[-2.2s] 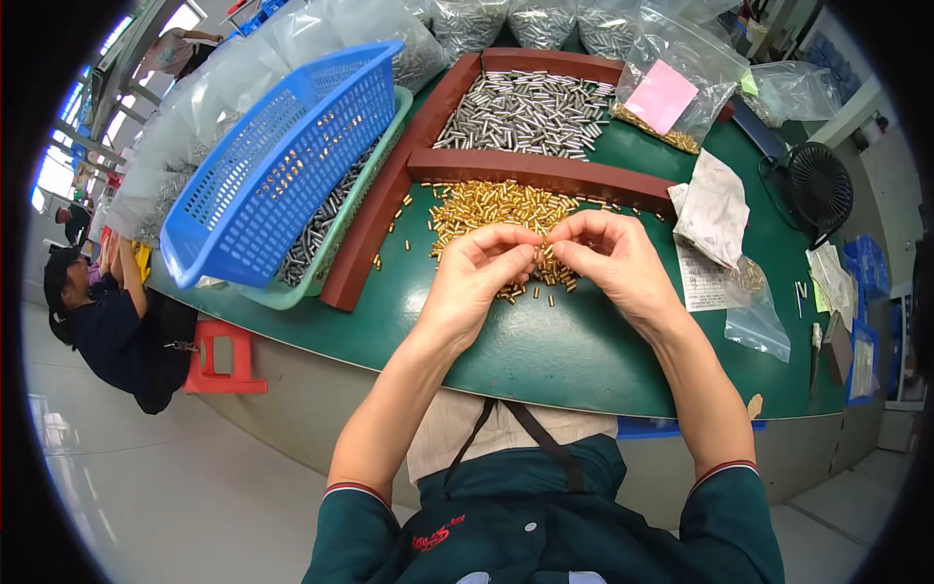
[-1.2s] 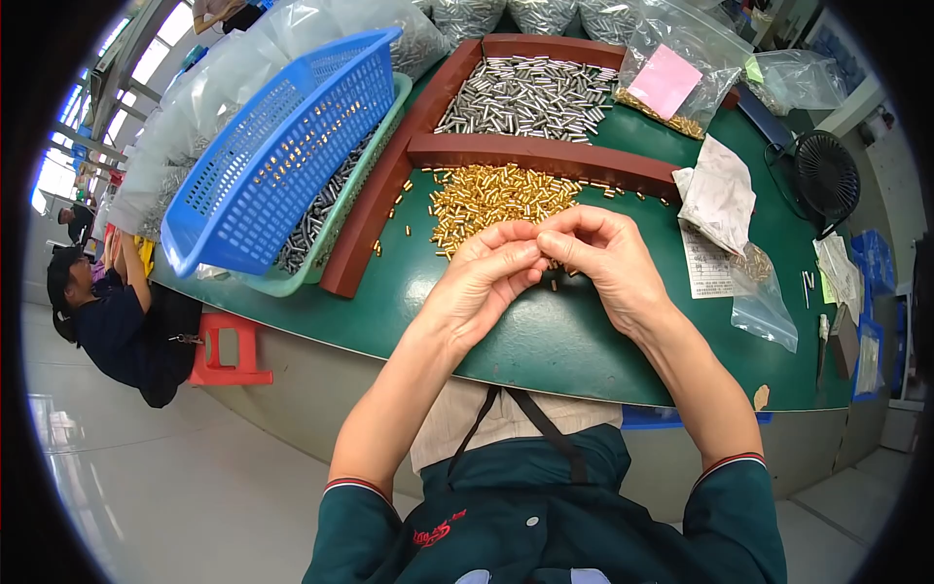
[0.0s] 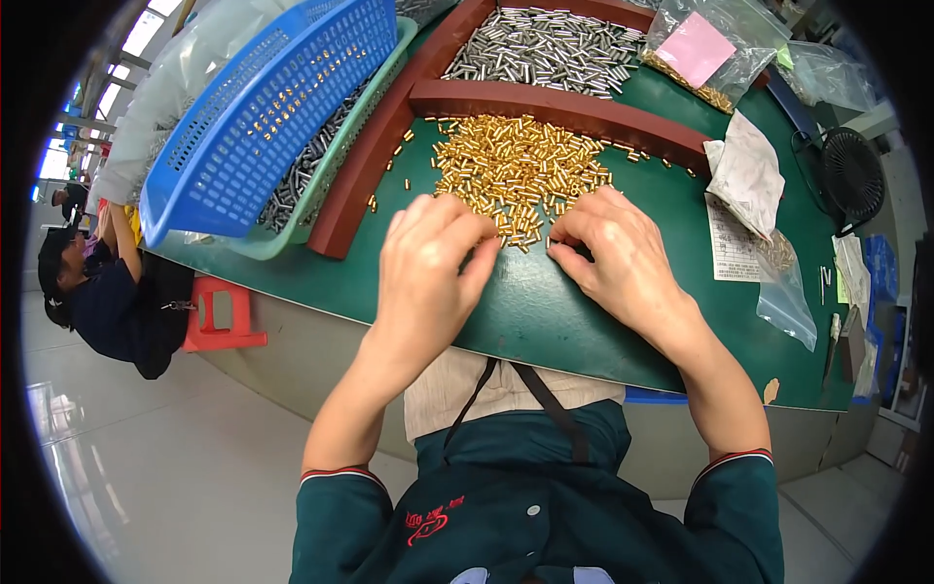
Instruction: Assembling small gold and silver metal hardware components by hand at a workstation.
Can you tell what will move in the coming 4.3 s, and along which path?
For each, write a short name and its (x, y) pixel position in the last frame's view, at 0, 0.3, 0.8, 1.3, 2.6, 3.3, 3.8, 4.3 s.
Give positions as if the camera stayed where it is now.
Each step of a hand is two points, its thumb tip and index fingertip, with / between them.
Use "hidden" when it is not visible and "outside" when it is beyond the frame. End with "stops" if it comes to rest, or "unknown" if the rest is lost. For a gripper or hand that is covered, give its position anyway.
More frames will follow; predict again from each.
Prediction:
left hand: (480, 241)/(479, 236) (517, 251)/(518, 242) (541, 252)/(548, 236) (552, 268)/(558, 252) (536, 268)/(542, 255) (549, 262)/(557, 248) (548, 261)/(552, 249) (550, 252)/(564, 244)
right hand: (557, 254)/(563, 242) (566, 252)/(569, 240) (607, 243)/(612, 241) (583, 264)/(591, 256) (584, 268)/(591, 266) (570, 267)/(576, 253) (572, 259)/(577, 247) (567, 262)/(586, 256)

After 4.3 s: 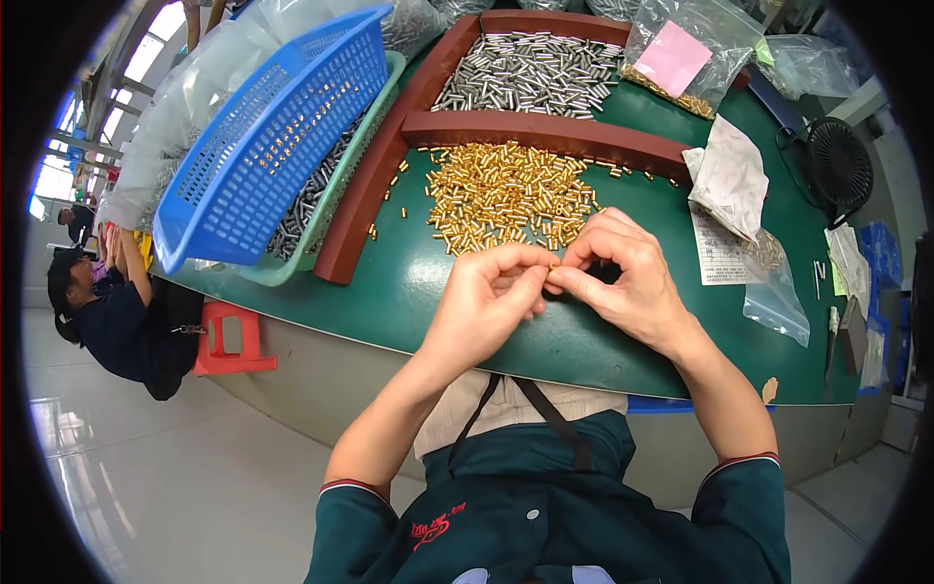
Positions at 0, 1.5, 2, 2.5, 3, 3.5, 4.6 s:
left hand: (536, 270)/(550, 262) (536, 257)/(538, 244) (542, 255)/(544, 240) (544, 280)/(543, 262) (550, 275)/(555, 257) (547, 274)/(548, 257) (550, 277)/(551, 267)
right hand: (553, 279)/(571, 271) (570, 258)/(586, 246) (572, 263)/(566, 247) (590, 261)/(586, 253) (584, 269)/(590, 268) (579, 271)/(579, 260) (572, 282)/(575, 273)

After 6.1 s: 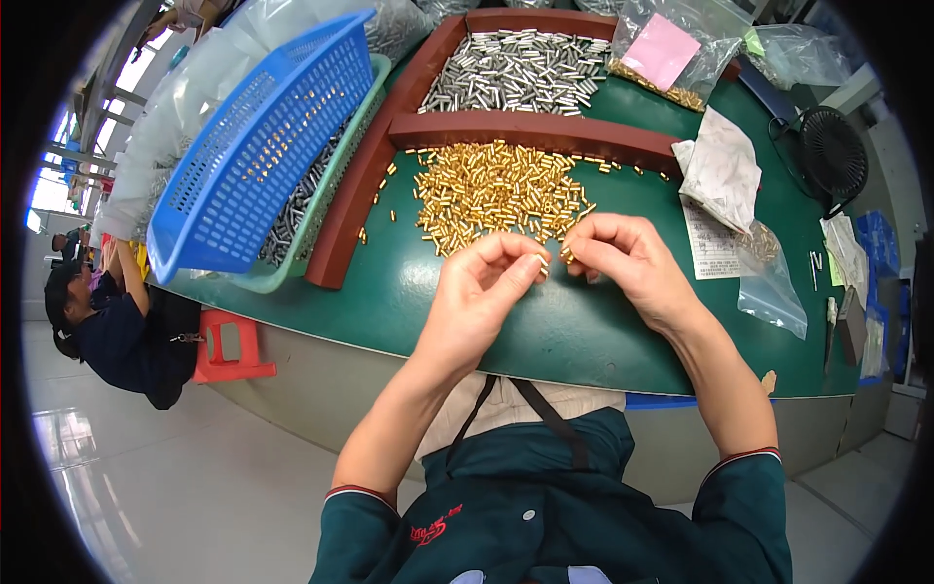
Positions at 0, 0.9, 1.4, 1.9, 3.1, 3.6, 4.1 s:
left hand: (535, 261)/(539, 263) (361, 218)/(385, 226) (154, 169)/(154, 159) (529, 264)/(520, 251) (532, 259)/(530, 246) (534, 271)/(535, 260) (534, 266)/(533, 257)
right hand: (568, 248)/(565, 261) (584, 232)/(581, 226) (550, 244)/(540, 236) (557, 244)/(556, 234) (559, 257)/(560, 245) (556, 273)/(557, 264) (554, 267)/(553, 251)

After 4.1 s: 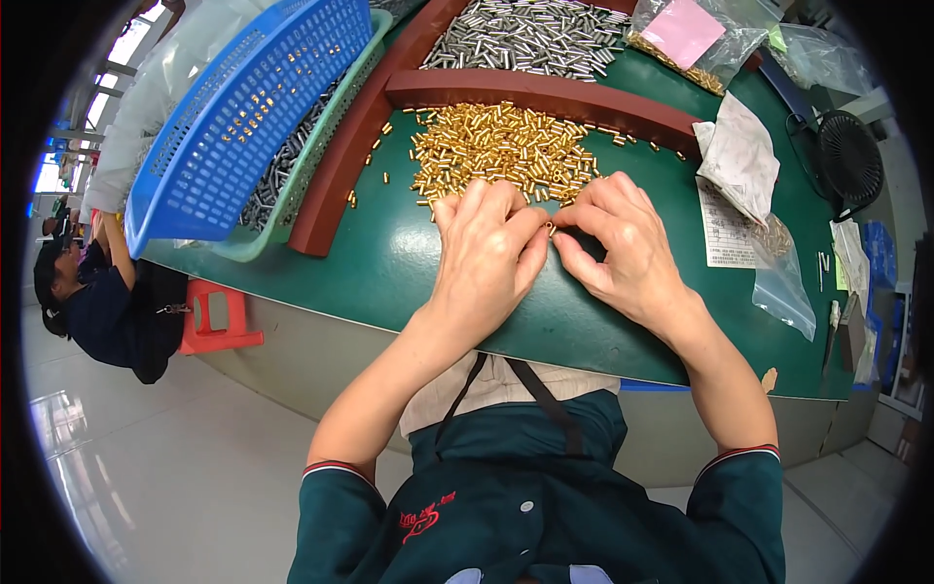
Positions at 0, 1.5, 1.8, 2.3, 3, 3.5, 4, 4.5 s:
left hand: (537, 239)/(537, 228) (537, 244)/(537, 239) (535, 245)/(535, 240) (538, 241)/(534, 232) (534, 222)/(551, 231) (188, 165)/(215, 142) (144, 119)/(132, 111) (477, 221)/(472, 213)
right hand: (559, 241)/(559, 224) (559, 249)/(567, 237) (560, 247)/(566, 235) (559, 236)/(556, 231) (579, 211)/(570, 221) (593, 201)/(589, 192) (541, 207)/(536, 199) (542, 212)/(535, 199)

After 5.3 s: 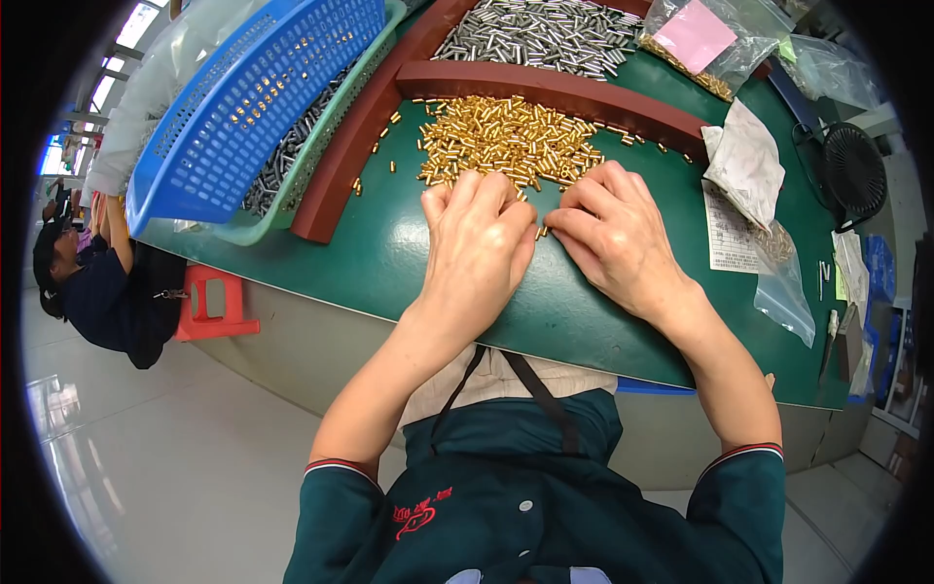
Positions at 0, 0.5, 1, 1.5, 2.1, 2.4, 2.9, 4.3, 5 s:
bunch of small gold sleeves: (541, 231) (542, 235) (549, 234) (552, 235) (556, 237) (555, 230) (555, 229) (569, 213) hidden
left hand: (523, 232)/(523, 225) (520, 242)/(521, 234) (525, 246)/(523, 239) (525, 247)/(526, 243) (535, 249)/(536, 243) (542, 239)/(542, 231) (538, 236)/(543, 223) (529, 202)/(549, 214) (325, 136)/(339, 171)
right hand: (559, 234)/(556, 222) (559, 242)/(555, 227) (567, 246)/(566, 227) (567, 250)/(569, 229) (566, 253)/(565, 233) (562, 241)/(564, 228) (564, 243)/(565, 221) (599, 205)/(569, 209) (604, 207)/(599, 193)

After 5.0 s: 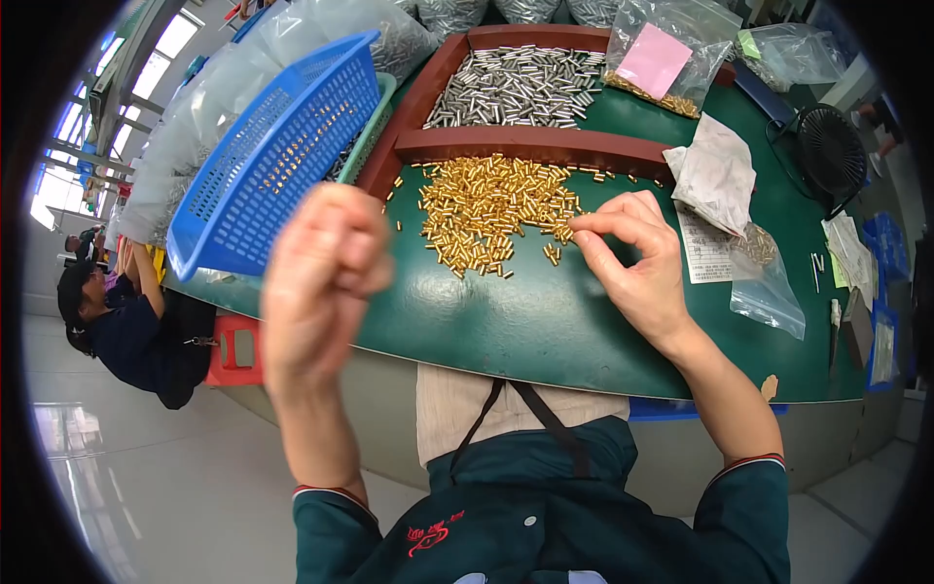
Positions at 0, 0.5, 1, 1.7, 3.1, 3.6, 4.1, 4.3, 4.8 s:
left hand: (330, 212)/(343, 237) (144, 191)/(152, 181) (432, 275)/(432, 263) (510, 283)/(510, 273) (525, 289)/(526, 276) (523, 296)/(526, 284) (525, 301)/(528, 285) (530, 295)/(532, 285) (528, 285)/(530, 276)
right hand: (575, 241)/(569, 230) (568, 242)/(564, 233) (562, 262)/(558, 250) (556, 271)/(558, 256) (551, 287)/(550, 275) (551, 298)/(550, 285) (555, 304)/(559, 290) (551, 300)/(558, 287) (553, 289)/(556, 278)

